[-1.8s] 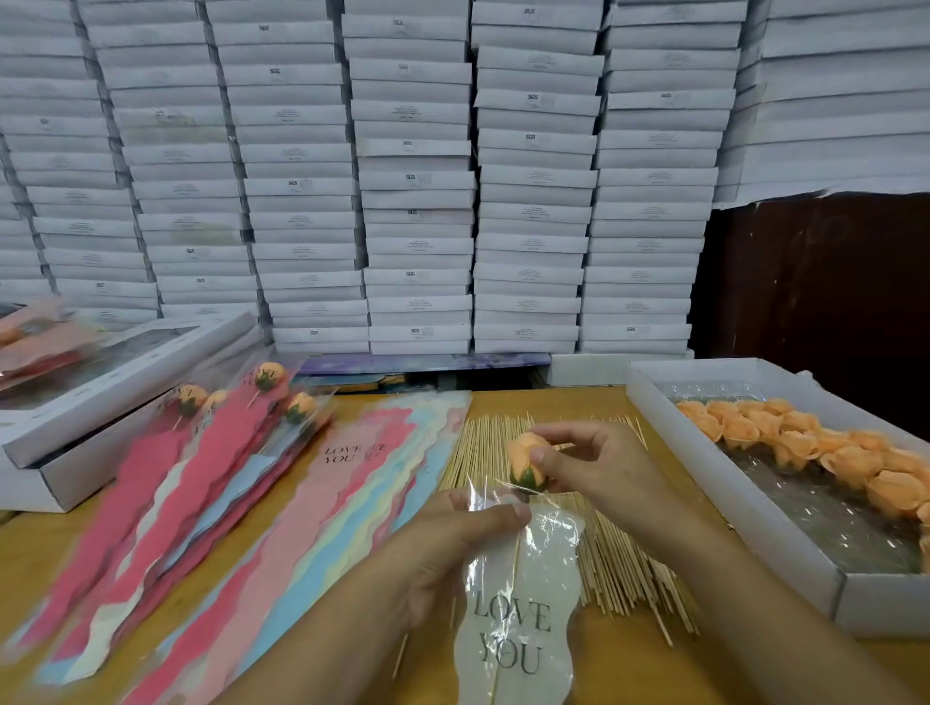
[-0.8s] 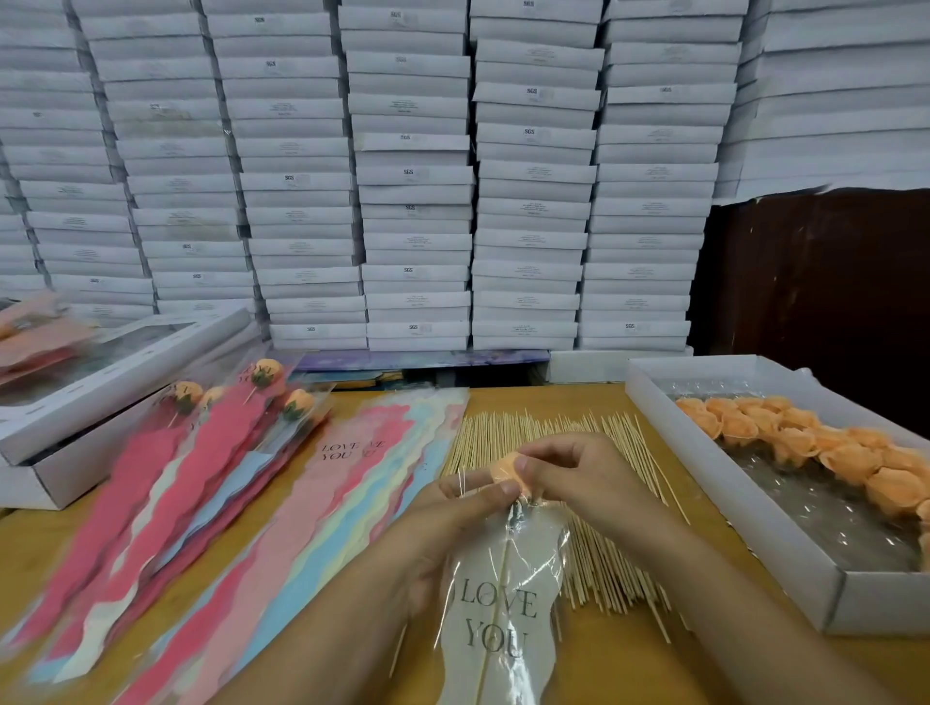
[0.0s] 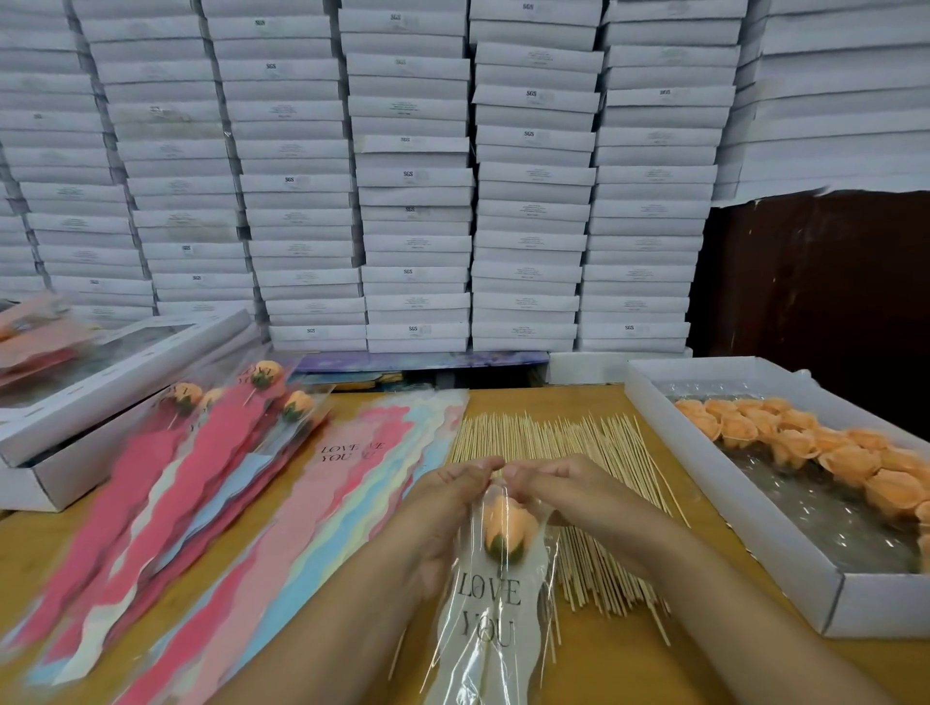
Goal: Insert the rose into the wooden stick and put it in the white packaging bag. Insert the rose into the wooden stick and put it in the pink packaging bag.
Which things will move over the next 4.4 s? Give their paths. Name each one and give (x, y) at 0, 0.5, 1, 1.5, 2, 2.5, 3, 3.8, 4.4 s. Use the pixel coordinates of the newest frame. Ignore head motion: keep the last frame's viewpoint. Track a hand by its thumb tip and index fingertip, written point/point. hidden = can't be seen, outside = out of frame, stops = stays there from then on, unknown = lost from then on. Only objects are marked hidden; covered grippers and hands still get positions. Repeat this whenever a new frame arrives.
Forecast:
orange rose on a wooden stick: (507, 526) (511, 535) (503, 513) (520, 485) (486, 450) (513, 419) (528, 415) (291, 366) (282, 389)
white LOVE YOU packaging bag: (491, 618) (497, 617) (508, 610) (509, 599) (505, 581) (510, 562) (516, 554) (227, 474) (201, 499)
left hand: (487, 469)/(508, 466) (486, 455)/(506, 449) (472, 433)/(490, 438) (535, 545)/(517, 532) (504, 492)/(494, 493) (519, 578)/(505, 564) (527, 625)/(524, 596) (223, 483)/(223, 450) (226, 489)/(217, 476)
right hand: (498, 468)/(493, 507) (511, 465)/(491, 463) (498, 498)/(490, 505) (519, 469)/(514, 475) (488, 539)/(500, 557) (503, 524)/(504, 524) (505, 533)/(509, 527) (534, 512)/(517, 503) (535, 513)/(516, 503)

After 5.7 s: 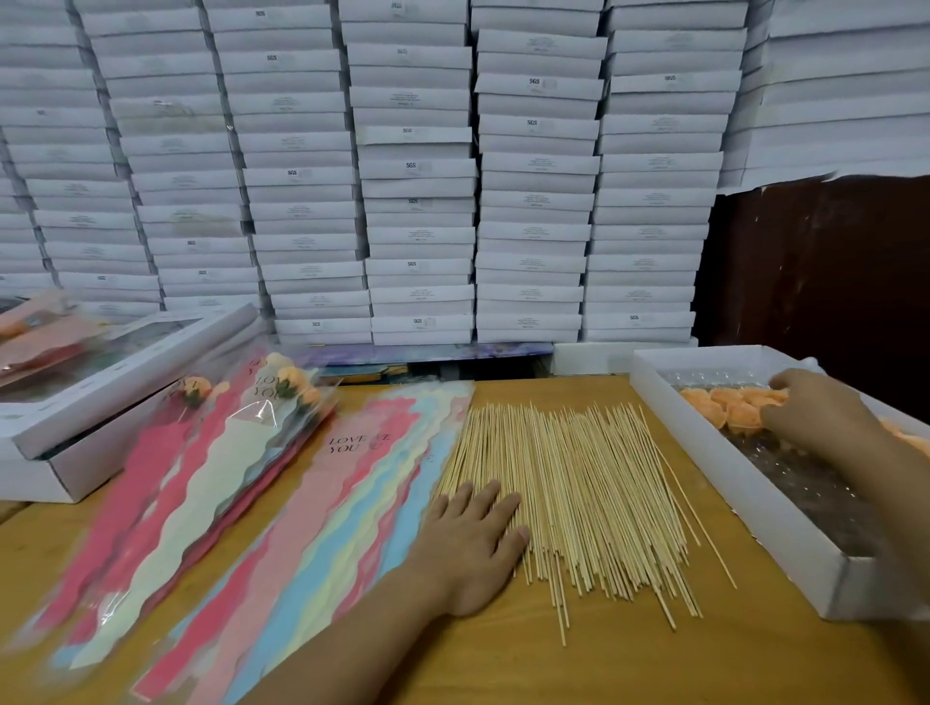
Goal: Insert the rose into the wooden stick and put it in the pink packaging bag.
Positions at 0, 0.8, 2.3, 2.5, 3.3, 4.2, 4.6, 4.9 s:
orange rose head: hidden (798, 434) (478, 478) (471, 472) (422, 444) (387, 436) stops
thin wooden stick: hidden hidden hidden hidden (572, 446) (541, 482) stops
left hand: (522, 525)/(516, 484) (523, 524)/(516, 485) (501, 493)/(469, 444) (494, 491)/(461, 438) (438, 453)/(451, 452) (399, 434)/(411, 437) stops
right hand: (772, 416)/(769, 385) (791, 428)/(799, 444) (576, 493)/(583, 462) (590, 500)/(591, 470) (599, 475)/(587, 468) (587, 493)/(579, 494) (588, 493)/(576, 488) (587, 491)/(574, 486)

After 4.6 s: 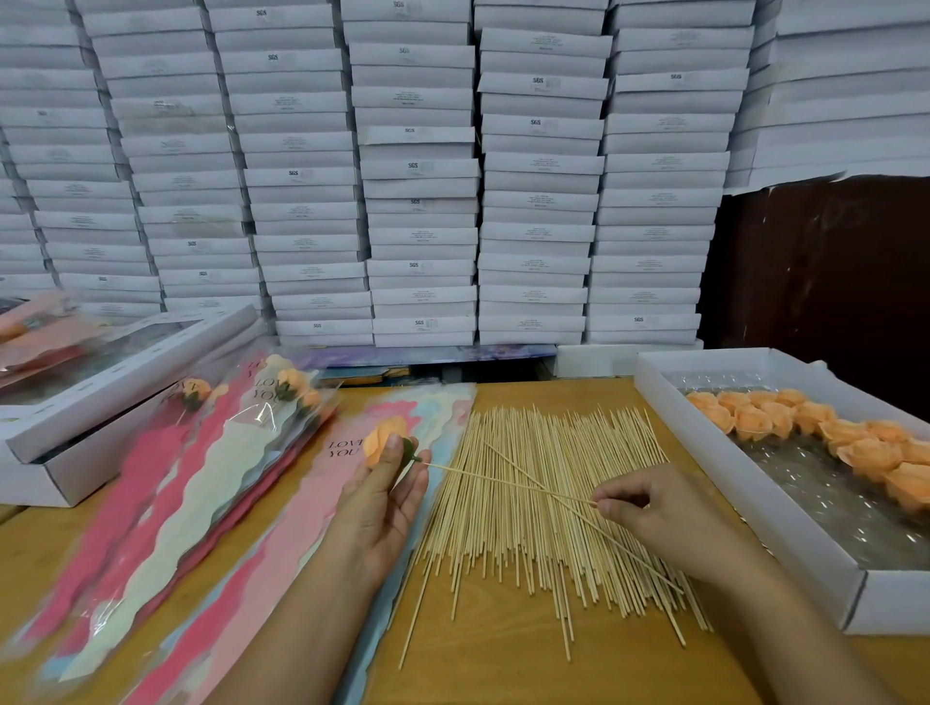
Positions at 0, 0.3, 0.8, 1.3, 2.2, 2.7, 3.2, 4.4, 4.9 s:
orange rose head: (388, 443) (388, 444) (387, 444) (389, 445) (389, 448) (389, 447) (435, 352) (492, 287) (562, 336)
thin wooden stick: (545, 491) (545, 490) (546, 491) (545, 491) (546, 496) (546, 498) (555, 453) (589, 444) (587, 500)
light pink LOVE YOU packaging bag: (295, 535) (295, 535) (295, 535) (295, 535) (295, 535) (295, 535) hidden (297, 519) (358, 550)
left hand: (403, 442)/(413, 441) (404, 444)/(414, 443) (403, 443)/(413, 443) (405, 444)/(414, 444) (406, 447)/(412, 446) (406, 446)/(412, 445) (398, 435)/(400, 433) (285, 499)/(277, 509) (373, 468)/(373, 455)
right hand: (593, 500)/(581, 495) (592, 498)/(579, 493) (591, 499)/(578, 494) (592, 499)/(579, 493) (575, 509)/(580, 515) (578, 499)/(585, 534) (590, 482)/(574, 490) (598, 474)/(582, 471) (576, 499)/(572, 490)

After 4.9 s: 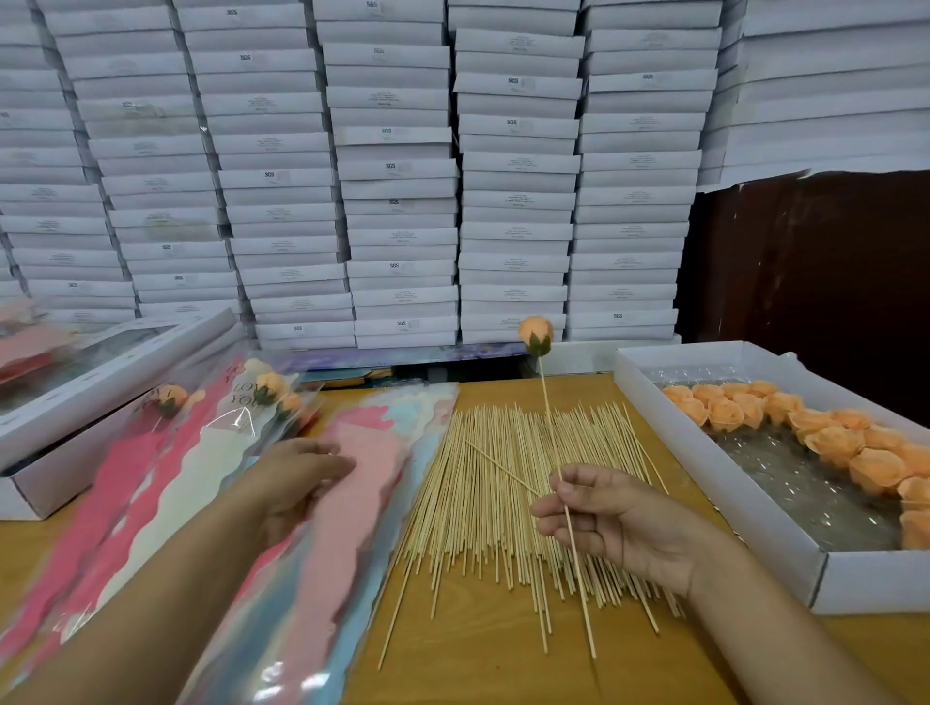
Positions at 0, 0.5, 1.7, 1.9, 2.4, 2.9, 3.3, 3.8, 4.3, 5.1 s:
orange rose head: (536, 334) (513, 321) (505, 328) (488, 326) (493, 315) (629, 148) (556, 210) (567, 222) (560, 247) (572, 165)
thin wooden stick: (564, 494) (559, 488) (554, 495) (546, 501) (545, 493) (578, 335) (536, 370) (542, 381) (526, 411) (555, 349)
light pink LOVE YOU packaging bag: (334, 552) (483, 618) (501, 611) (497, 614) (457, 615) (458, 618) (465, 621) (471, 621) (477, 622) (464, 624)
left hand: (353, 470)/(353, 457) (478, 579)/(489, 547) (486, 495)/(500, 512) (483, 481)/(505, 489) (512, 498)/(486, 470) (518, 508)/(494, 475) (519, 513)/(495, 481) (522, 504)/(498, 478) (509, 498)/(500, 481) (509, 521)/(492, 482)
right hand: (552, 494)/(549, 486) (547, 505)/(531, 493) (540, 507)/(529, 498) (533, 515)/(523, 510) (537, 510)/(522, 499) (562, 340)/(561, 337) (521, 389)/(517, 385) (528, 395)/(524, 393) (508, 418)/(510, 414) (542, 359)/(537, 358)

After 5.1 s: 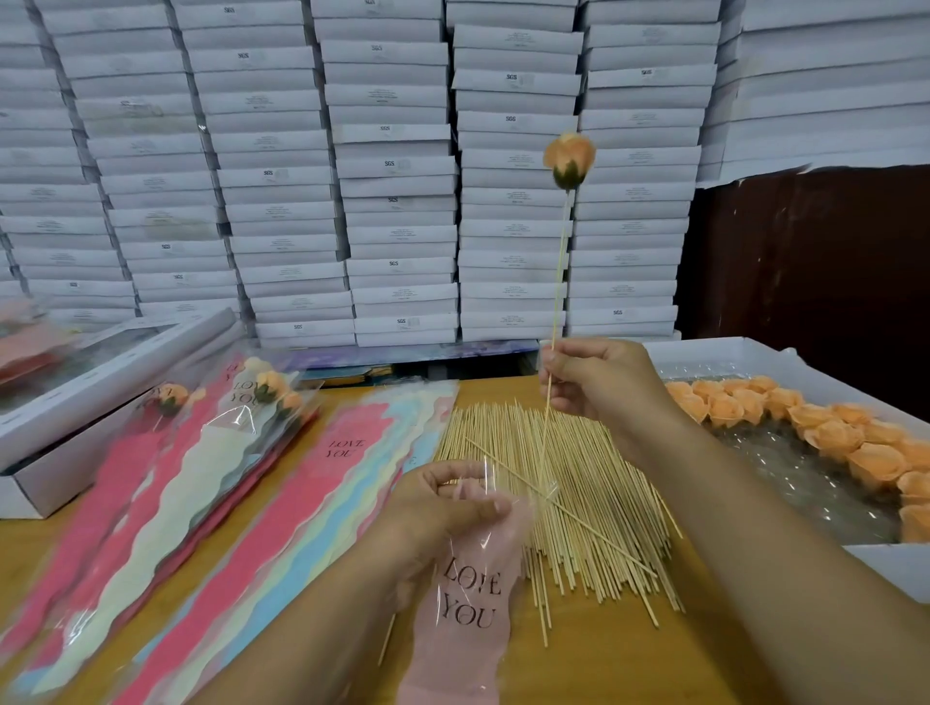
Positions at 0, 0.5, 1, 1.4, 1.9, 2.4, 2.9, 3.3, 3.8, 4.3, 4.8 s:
orange rose head: (570, 160) (566, 183) (590, 166) (543, 225) (549, 275) (495, 309) (509, 351) (517, 368) (524, 415) (519, 465) (509, 493)
thin wooden stick: (554, 345) (552, 361) (563, 346) (516, 401) (515, 437) (500, 496) (495, 535) (499, 552) (476, 586) (470, 628) (469, 648)
light pink LOVE YOU packaging bag: (464, 618) (464, 619) (466, 619) (485, 617) (493, 627) (493, 621) (484, 623) stops
left hand: (508, 516)/(491, 477) (506, 509)/(486, 476) (504, 510)/(488, 477) (497, 483)/(497, 481) (520, 511)/(491, 482) (511, 500)/(487, 469) (512, 506)/(502, 481) (515, 517)/(501, 483) (515, 510)/(500, 479) (514, 515)/(501, 479) (514, 493)/(495, 473)
right hand: (541, 355)/(536, 354) (538, 372)/(533, 375) (550, 362)/(546, 363) (500, 413)/(501, 411) (515, 387)/(529, 339) (505, 415)/(479, 418) (514, 413)/(484, 420) (530, 394)/(495, 395) (550, 395)/(545, 400) (512, 449)/(508, 435) (510, 440)/(493, 471)

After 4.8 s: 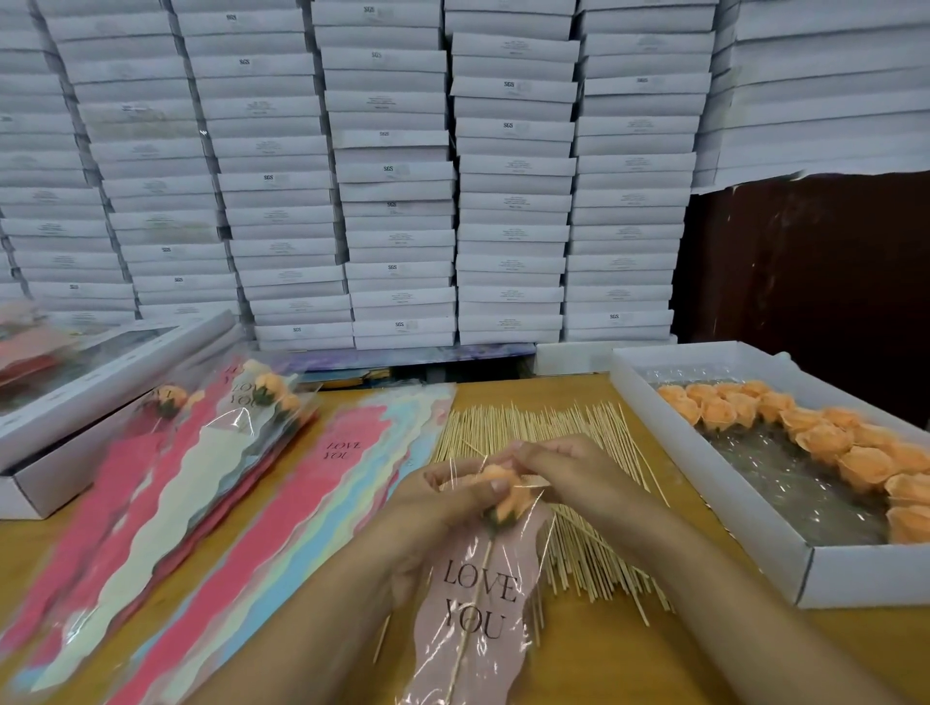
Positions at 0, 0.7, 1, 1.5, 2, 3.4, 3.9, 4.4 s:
orange rose head: (503, 494) (483, 545) (480, 517) (510, 467) (522, 440) hidden hidden (170, 410)
thin wooden stick: (462, 647) (451, 662) (472, 647) (498, 578) (510, 545) hidden hidden hidden
light pink LOVE YOU packaging bag: (472, 625) (460, 626) (471, 613) (499, 586) (508, 560) hidden hidden (103, 536)
left hand: (508, 494)/(489, 475) (470, 447)/(501, 468) (451, 431)/(478, 444) (506, 497)/(501, 512) (519, 562)/(517, 564) unknown
right hand: (504, 442)/(487, 472) (473, 480)/(483, 529) (502, 466)/(506, 451) (501, 499)/(498, 500) (512, 499)/(514, 507) (533, 472)/(520, 470) (534, 479)/(517, 478) (539, 482)/(521, 481)

